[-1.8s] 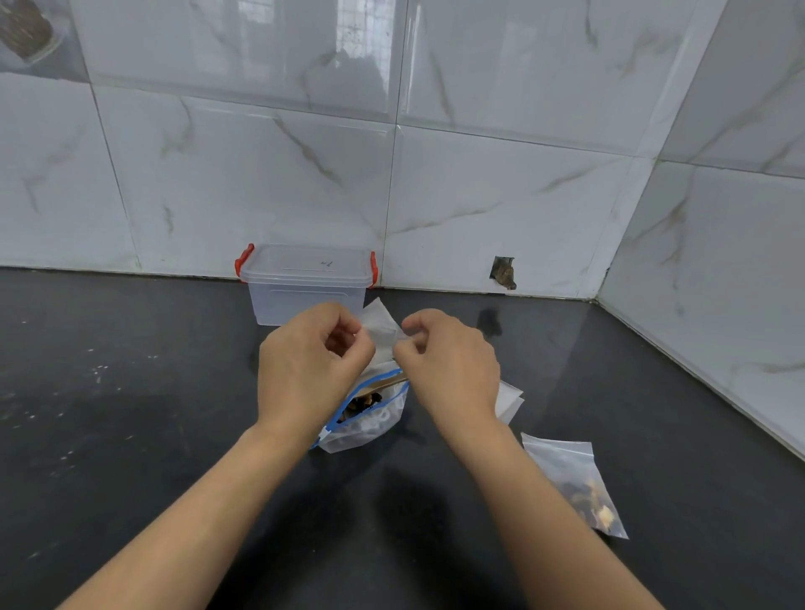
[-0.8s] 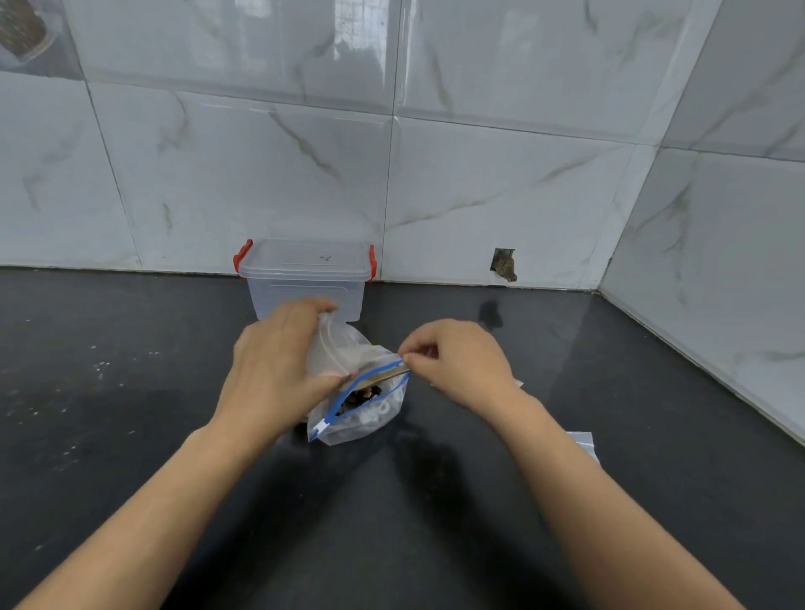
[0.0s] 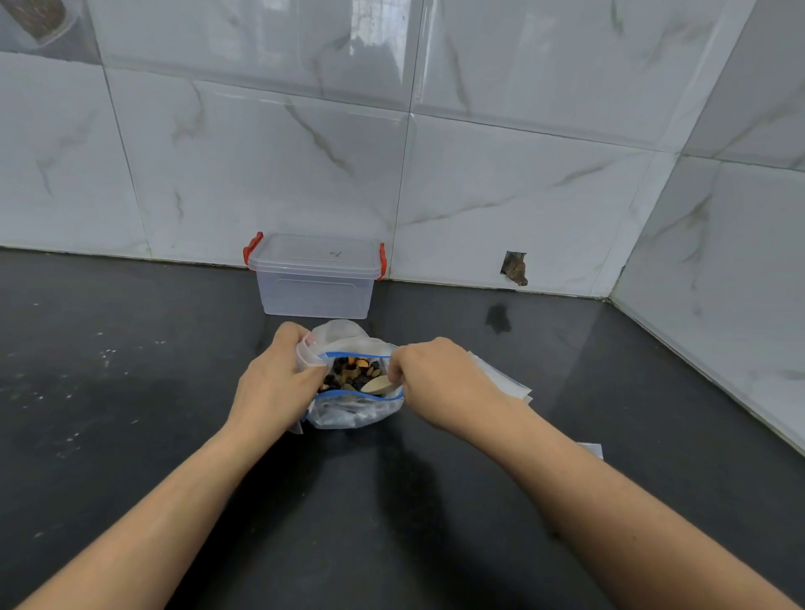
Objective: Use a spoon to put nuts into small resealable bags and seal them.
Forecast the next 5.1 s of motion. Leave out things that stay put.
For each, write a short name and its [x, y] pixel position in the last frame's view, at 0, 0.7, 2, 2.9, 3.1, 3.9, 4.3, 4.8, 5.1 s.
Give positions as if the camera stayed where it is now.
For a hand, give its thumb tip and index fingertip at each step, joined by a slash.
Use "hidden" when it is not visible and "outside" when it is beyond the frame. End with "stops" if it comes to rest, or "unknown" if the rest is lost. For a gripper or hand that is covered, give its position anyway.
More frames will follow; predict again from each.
wooden spoon: [384, 382] [387, 369] [407, 359] [345, 338] [343, 341] [395, 366] [374, 361] [376, 363] [377, 393]
large blue-zip bag of nuts: [352, 384] [354, 385] [360, 405] [360, 405] [360, 405] [355, 389] stops
small clear resealable bag: [308, 362] [314, 366] [328, 359] [323, 357] [327, 356] [305, 360] [305, 355] stops
left hand: [320, 355]/[312, 345] [349, 369]/[343, 346] [365, 381]/[327, 328] [379, 362]/[315, 326] [378, 371]/[319, 321] [324, 364]/[304, 338] [323, 366]/[310, 334] stops
right hand: [418, 371]/[396, 370] [409, 366]/[400, 362] [446, 365]/[419, 355] [368, 328]/[337, 325] [373, 324]/[345, 322] [421, 359]/[406, 358] [403, 357]/[392, 367] [399, 354]/[389, 355] [401, 382]/[385, 387]

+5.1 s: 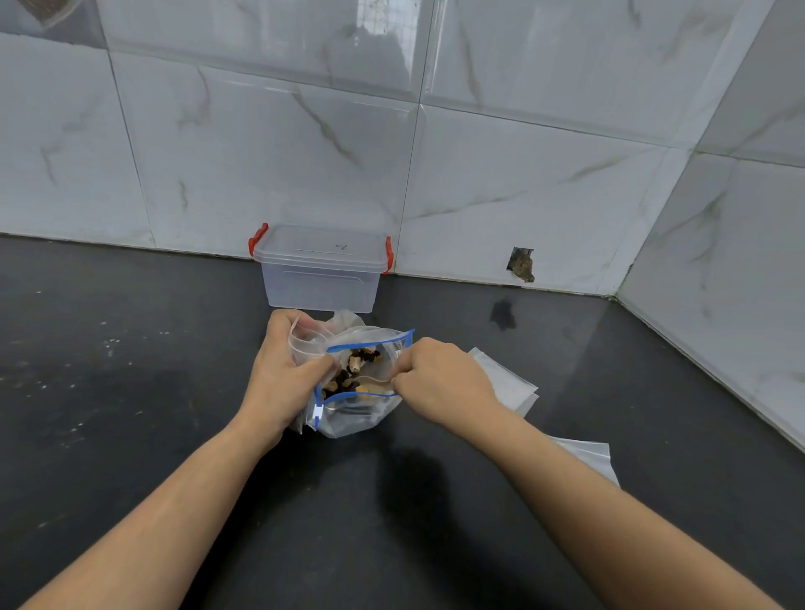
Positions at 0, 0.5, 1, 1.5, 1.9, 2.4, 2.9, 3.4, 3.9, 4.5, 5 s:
wooden spoon: [382, 389] [384, 387] [399, 355] [337, 342] [399, 342] [377, 377] [387, 376] [369, 318] [404, 344] [386, 380] [386, 380]
small clear resealable bag: [308, 346] [319, 349] [321, 350] [325, 352] [321, 350] [318, 348] [320, 348] [323, 349] [321, 344] [400, 307] [387, 318]
left hand: [335, 359]/[315, 324] [345, 362]/[327, 325] [341, 367]/[325, 325] [350, 371]/[332, 329] [343, 367]/[324, 324] [341, 366]/[325, 322] [341, 366]/[325, 320] [353, 364]/[325, 320] [352, 356]/[326, 317] [396, 282]/[391, 257] [395, 286]/[397, 259]
right hand: [407, 378]/[390, 383] [405, 381]/[408, 384] [434, 348]/[428, 357] [350, 322]/[356, 335] [418, 320]/[427, 329] [399, 364]/[397, 375] [409, 372]/[431, 373] [394, 306]/[404, 313] [430, 332]/[431, 344] [422, 260]/[397, 277] [417, 281]/[417, 284]

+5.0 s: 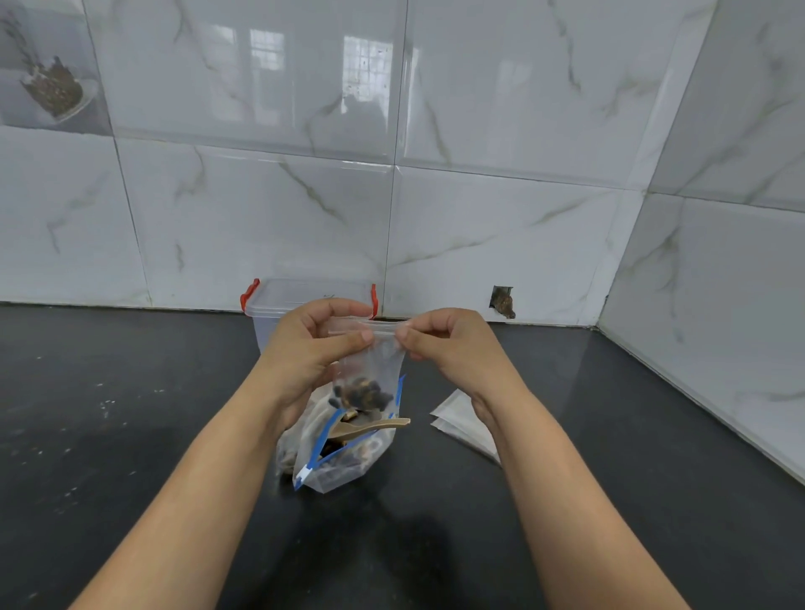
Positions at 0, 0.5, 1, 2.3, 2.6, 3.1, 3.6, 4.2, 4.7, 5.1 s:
small clear resealable bag: [367, 366] [372, 360] [390, 370] [371, 365] [372, 350] [376, 349] [375, 352] [366, 342] [373, 350] [495, 422]
left hand: [374, 336]/[375, 311] [357, 336]/[353, 317] [363, 341]/[361, 325] [362, 331]/[361, 314] [367, 328]/[370, 302] [370, 330]/[369, 307] [361, 332]/[356, 314] [346, 325]/[340, 306] [355, 326]/[346, 311] [457, 380]/[456, 364]
right hand: [393, 330]/[393, 333] [393, 332]/[392, 333] [388, 336]/[390, 342] [366, 330]/[368, 337] [381, 327]/[381, 332] [369, 328]/[370, 327] [377, 329]/[380, 328] [392, 319]/[394, 316] [410, 325]/[405, 324] [517, 368]/[515, 375]

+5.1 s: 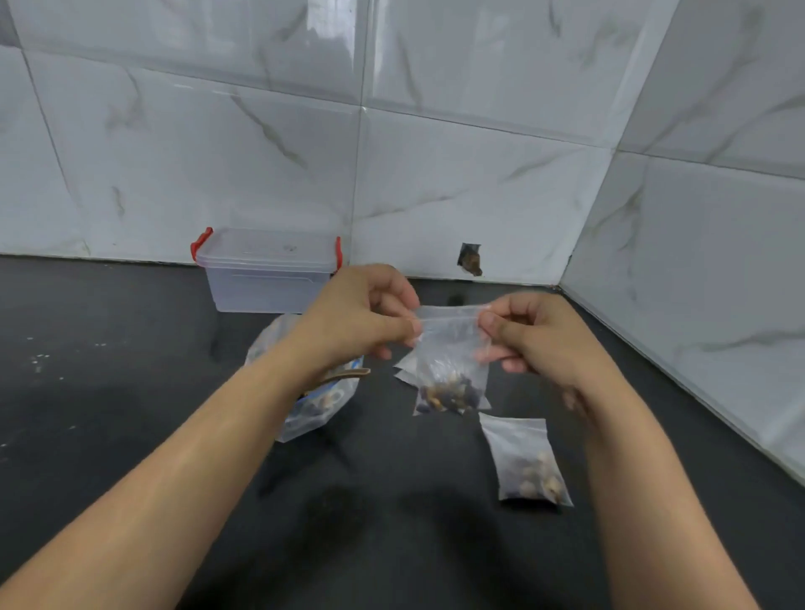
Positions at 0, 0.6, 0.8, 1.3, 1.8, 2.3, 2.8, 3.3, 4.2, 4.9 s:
small clear resealable bag: [450, 360] [537, 456] [538, 457] [538, 461] [535, 426] stops
small clear resealable bag: [409, 365] [409, 365] [409, 365] [409, 365] [409, 365] [410, 362] [409, 310] [353, 299] [312, 270] [329, 270]
left hand: [418, 327]/[417, 311] [482, 423]/[487, 407] [490, 412]/[486, 403] [497, 426]/[489, 399] [457, 370]/[463, 350] [401, 322]/[408, 319] [309, 268]/[319, 262] [329, 280]/[342, 281] [325, 258]/[321, 264] [316, 259]/[317, 264]
right hand: [479, 316]/[476, 322] [542, 419]/[533, 429] [547, 409]/[548, 395] [526, 422]/[547, 396] [533, 391]/[540, 390] [417, 371]/[424, 361] [432, 309]/[421, 308] [365, 270]/[354, 286] [319, 279]/[315, 271] [315, 278]/[323, 284]

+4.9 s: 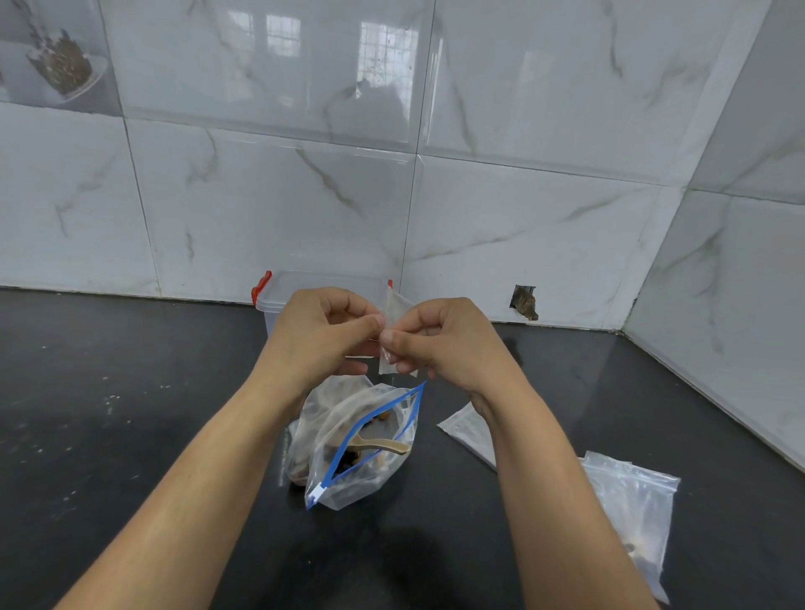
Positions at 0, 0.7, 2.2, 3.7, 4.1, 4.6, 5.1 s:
wooden spoon: [377, 444] [377, 444] [367, 426] [368, 438] [392, 433] [322, 374] [385, 400]
small clear resealable bag: [396, 332] [385, 354] [304, 400] [299, 390] [298, 389] [303, 391] [294, 389]
left hand: [380, 317]/[381, 322] [380, 340]/[371, 356] [323, 418]/[312, 381] [320, 421]/[301, 334] [343, 404]/[316, 335] [345, 417]/[321, 343] [335, 415]/[304, 351]
right hand: [379, 337]/[388, 344] [389, 343]/[377, 305] [391, 390]/[398, 412] [389, 428]/[385, 446] [423, 415]/[416, 427] [338, 351]/[337, 360] [411, 375]/[408, 388]

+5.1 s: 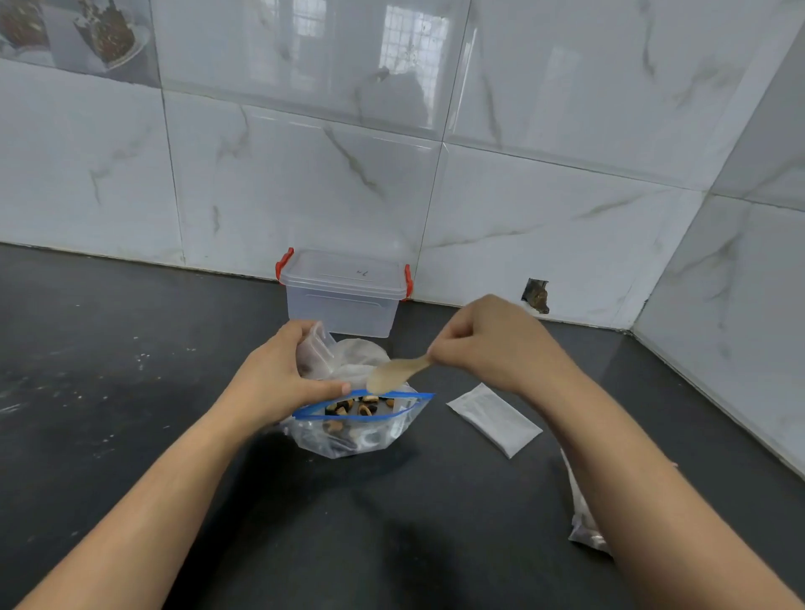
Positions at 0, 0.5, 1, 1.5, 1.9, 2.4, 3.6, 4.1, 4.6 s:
wooden spoon: [405, 370] [387, 394] [371, 414] [376, 419] [391, 415] [411, 385] [403, 379] [390, 401] [381, 409]
small clear resealable bag: [318, 356] [294, 390] [311, 366] [325, 371] [326, 365] [325, 357] [293, 350] [311, 384] [316, 379]
left hand: [355, 383]/[328, 322] [324, 408]/[315, 374] [335, 395]/[333, 351] [354, 402]/[356, 359] [361, 404]/[356, 348] [359, 387]/[352, 316] [331, 356]/[326, 309] [346, 408]/[344, 352] [346, 408]/[352, 352]
right hand: [431, 349]/[428, 360] [420, 453]/[408, 431] [389, 400]/[382, 415] [384, 413]/[385, 440] [409, 410]/[402, 422] [441, 376]/[445, 391] [429, 358]/[434, 370] [406, 411]/[414, 416] [409, 398]/[422, 425]

